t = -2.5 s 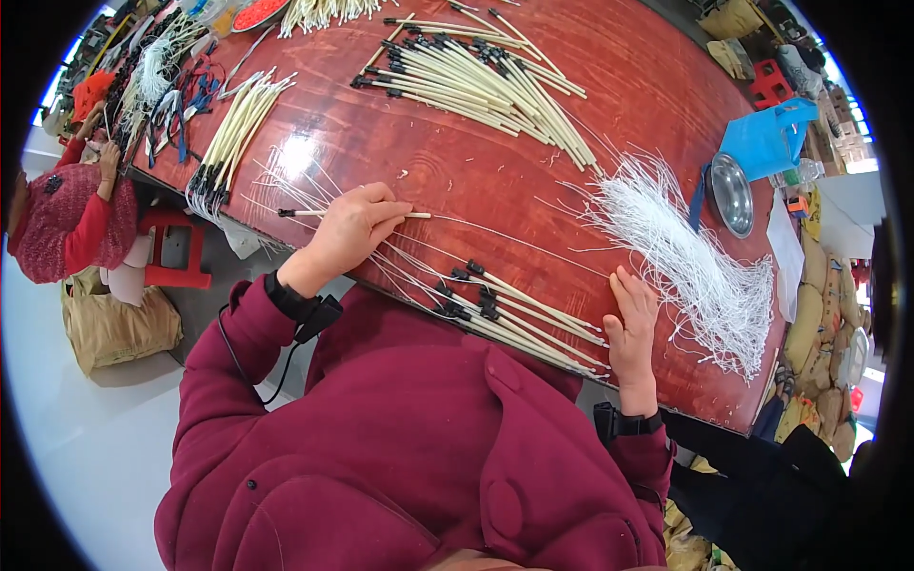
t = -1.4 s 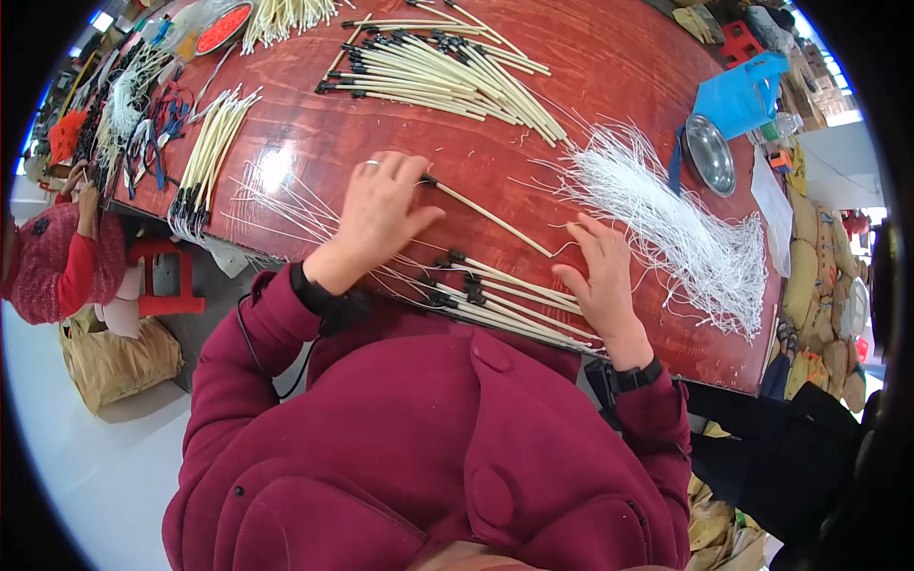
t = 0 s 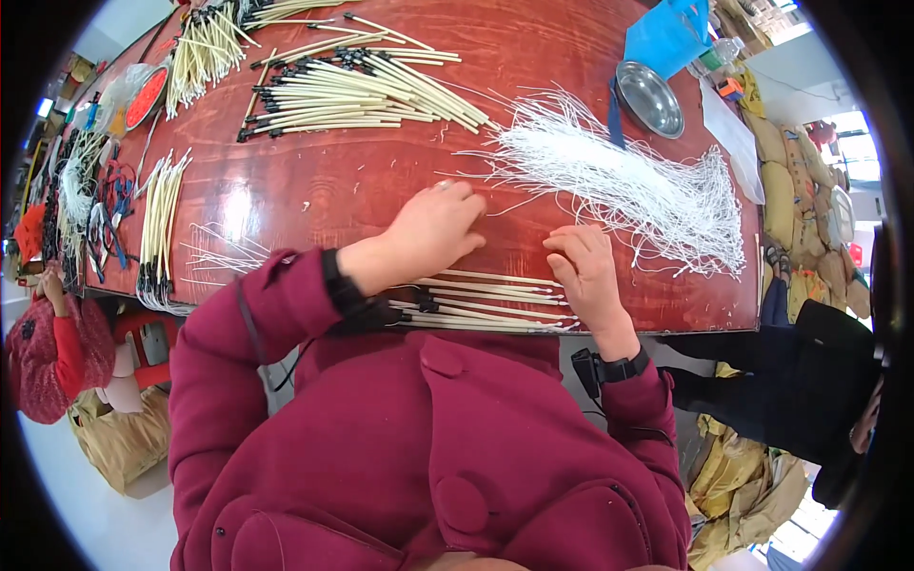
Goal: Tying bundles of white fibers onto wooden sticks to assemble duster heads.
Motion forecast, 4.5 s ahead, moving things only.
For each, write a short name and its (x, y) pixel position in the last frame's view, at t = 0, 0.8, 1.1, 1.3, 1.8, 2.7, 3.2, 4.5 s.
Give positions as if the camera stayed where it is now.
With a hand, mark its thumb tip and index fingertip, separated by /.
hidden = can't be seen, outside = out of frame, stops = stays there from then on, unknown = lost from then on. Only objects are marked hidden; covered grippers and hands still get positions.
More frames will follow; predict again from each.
white fiber strand: (517, 206) (532, 212) (492, 227) (477, 228) (468, 228) (459, 248) (444, 222) (446, 228)
left hand: (475, 235)/(473, 216) (485, 229)/(490, 222) (415, 249)/(421, 242) (387, 251)/(393, 244) (384, 246)/(385, 239) (357, 281)/(362, 268) (349, 220)/(348, 208) (431, 35)/(430, 32)
right hand: (549, 256)/(552, 247) (549, 246)/(553, 226) (551, 250)/(555, 222) (542, 251)/(547, 214) (529, 255)/(537, 216) (534, 252)/(542, 214) (541, 257)/(545, 225) (542, 261)/(544, 232)

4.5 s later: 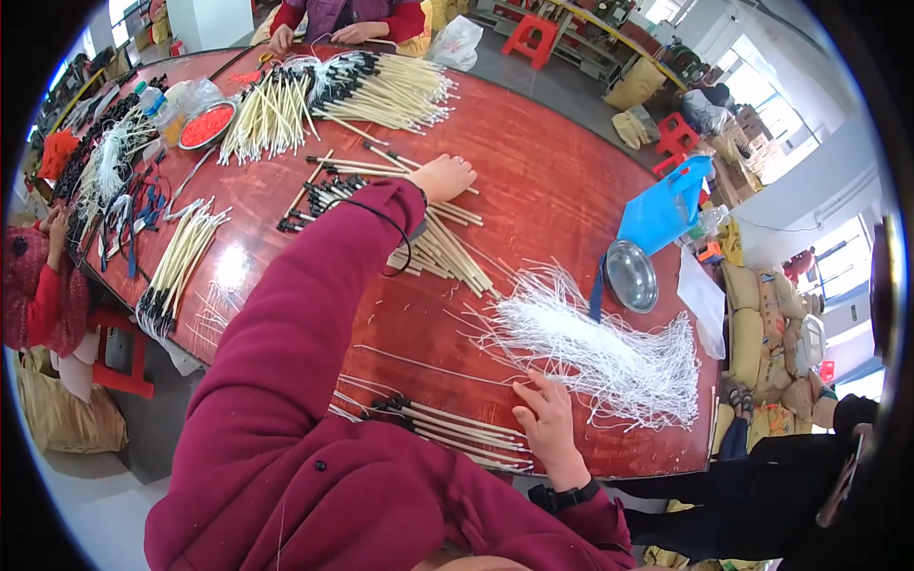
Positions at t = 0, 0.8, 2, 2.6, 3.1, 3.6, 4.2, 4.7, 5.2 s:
cream stick with black tip: hidden (329, 284) (291, 344) (295, 343) (292, 346) (300, 340) (414, 357) (420, 358) (441, 396)
white fiber strand: (436, 368) (431, 362) (436, 359) (438, 351) (438, 355) (441, 357) (404, 336) (370, 315) (324, 355)
left hand: (463, 182)/(464, 179) (377, 282)/(380, 273) (321, 340)/(325, 333) (326, 339)/(329, 332) (324, 342)/(327, 335) (332, 337)/(335, 330) (460, 390)/(465, 383) (364, 325)/(361, 318) (179, 267)/(170, 258)
right hand: (512, 411)/(518, 387) (513, 407)/(520, 384) (507, 411)/(519, 385) (506, 409)/(520, 384) (508, 408)/(520, 384) (511, 408)/(519, 385) (474, 418)/(487, 380) (470, 386)/(473, 377) (500, 409)/(504, 409)

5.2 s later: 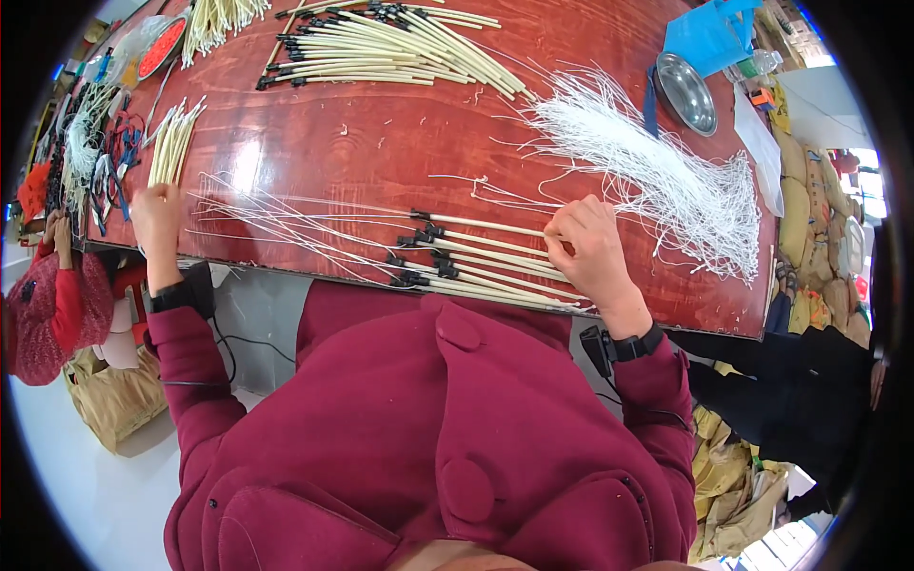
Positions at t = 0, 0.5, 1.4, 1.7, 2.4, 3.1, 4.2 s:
white fiber strand: hidden (530, 203) (524, 201) (496, 197) (497, 178) (461, 189) (467, 186)
white fiber strand: hidden hidden (514, 177) (506, 178) (512, 157) (490, 157) hidden
left hand: (169, 183)/(158, 179) (474, 213)/(484, 189) (445, 202)/(444, 196) (401, 195)/(400, 187) (389, 191)/(390, 183) (380, 184)/(378, 177) (408, 58)/(418, 48)
right hand: (552, 236)/(556, 236) (571, 229)/(568, 222) (593, 219)/(597, 194) (574, 219)/(576, 193) (614, 193)/(618, 168) (533, 234)/(536, 190) (558, 243)/(564, 196)

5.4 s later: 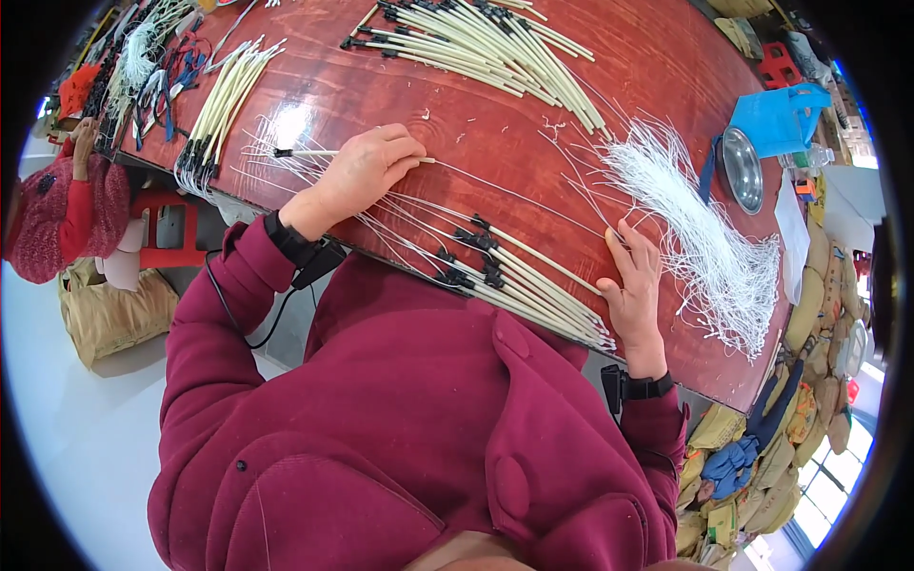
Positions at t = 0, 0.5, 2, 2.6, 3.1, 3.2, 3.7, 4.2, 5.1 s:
cream stick with black tip: (354, 154) (467, 160) (548, 272) (548, 272) (548, 272) (548, 272) (548, 272) (548, 272) hidden
white fiber strand: (520, 197) (568, 212) hidden hidden hidden hidden hidden hidden hidden
white fiber strand: hidden hidden (559, 222) (576, 221) (571, 218) (562, 214) (560, 215) (555, 215) (543, 211)
left hand: (414, 161)/(421, 152) (526, 194)/(534, 188) (427, 171)/(433, 151) (530, 186)/(537, 174) (501, 190)/(502, 183) (492, 191)/(495, 182) (487, 185)/(499, 176) (473, 177)/(480, 168) (562, 92)/(567, 90)
right hand: (592, 280)/(609, 232) (561, 280)/(597, 222) (599, 283)/(614, 281) (621, 245)/(630, 220) (632, 262)/(640, 231) (612, 267)/(623, 234) (601, 283)/(626, 240) (613, 290)/(628, 252) (621, 290)/(628, 254)

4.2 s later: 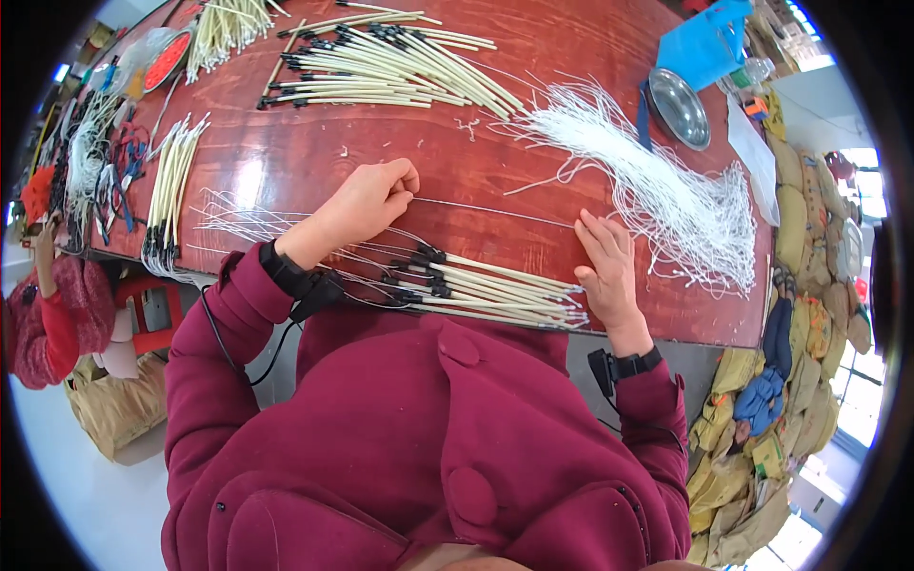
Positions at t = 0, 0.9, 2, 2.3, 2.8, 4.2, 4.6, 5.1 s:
cream stick with black tip: hidden hidden (308, 230) (314, 227) (321, 208) (475, 224) (510, 264) (510, 264)
white fiber strand: (494, 210) (484, 209) (484, 204) (486, 203) (488, 204) (337, 198) hidden hidden
white fiber strand: (540, 183) (540, 183) (540, 183) (540, 183) (540, 183) (511, 168) (545, 196) (536, 200)
left hand: (404, 197)/(409, 186) (474, 88)/(479, 84) (350, 212)/(349, 208) (358, 208)/(356, 205) (371, 195)/(369, 190) (229, 182)/(225, 181) (341, 217)/(346, 188) (447, 263)/(450, 247)
right hand: (572, 267)/(581, 225) (580, 265)/(581, 227) (578, 258)/(580, 223) (578, 258)/(580, 223) (574, 261)/(580, 224) (541, 238)/(546, 235) (567, 266)/(577, 262) (587, 255)/(610, 246)

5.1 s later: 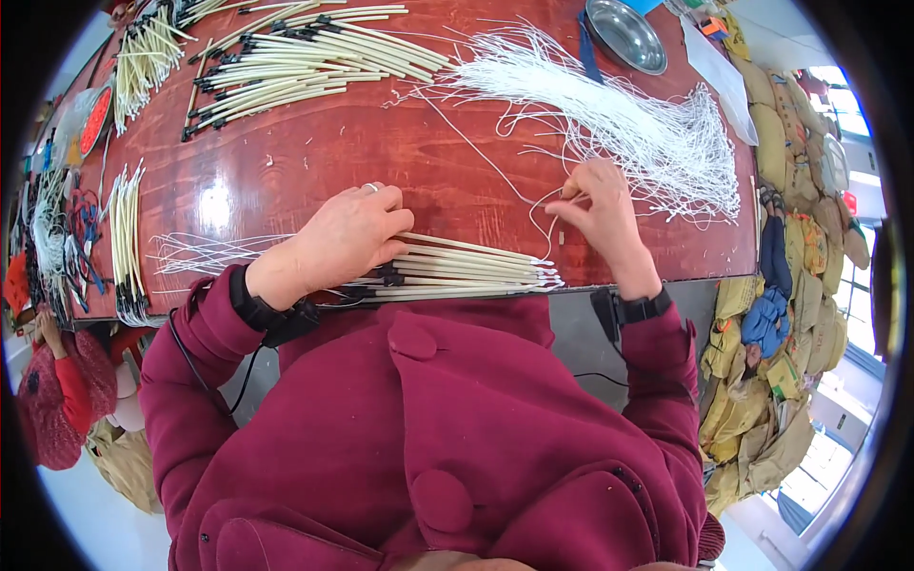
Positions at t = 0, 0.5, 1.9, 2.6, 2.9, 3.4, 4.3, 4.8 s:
cream stick with black tip: hidden hidden hidden hidden (275, 110) (243, 219) (292, 193) (374, 169)
white fiber strand: hidden hidden (426, 174) (424, 168) (425, 169) (423, 168) (432, 169) (473, 164)
left hand: (400, 247)/(399, 231) (420, 232)/(418, 209) (336, 184)/(329, 178) (293, 88)/(295, 76) (306, 113)/(317, 97) (290, 207)/(300, 186) (345, 187)/(355, 174) (370, 189)/(366, 157)
right hand: (552, 208)/(575, 193) (583, 144)/(597, 140) (512, 225)/(525, 166) (519, 220)/(530, 164) (518, 221)/(530, 166) (517, 215)/(527, 162) (499, 220)/(507, 165) (482, 206)/(486, 140)

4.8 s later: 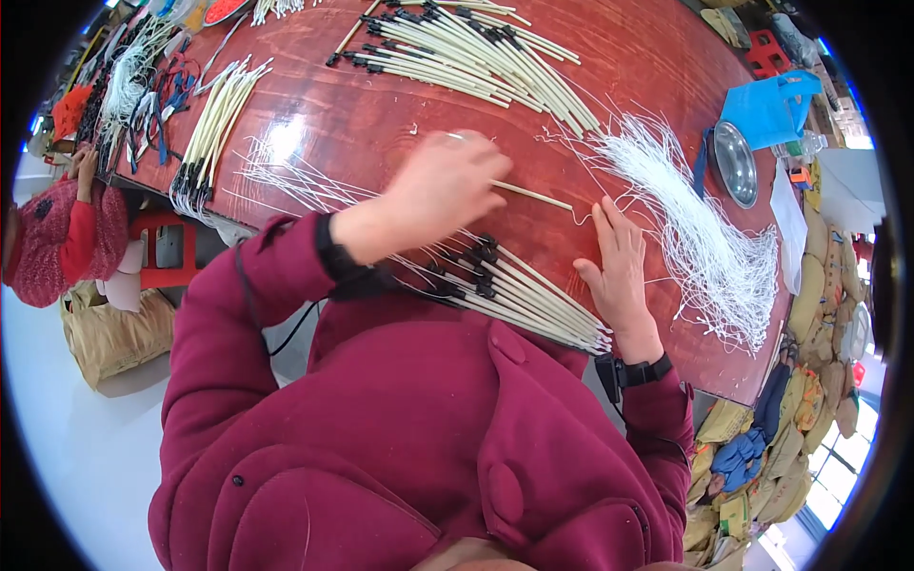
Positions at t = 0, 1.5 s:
left hand: (492, 201)/(502, 172) (495, 202)/(506, 192)

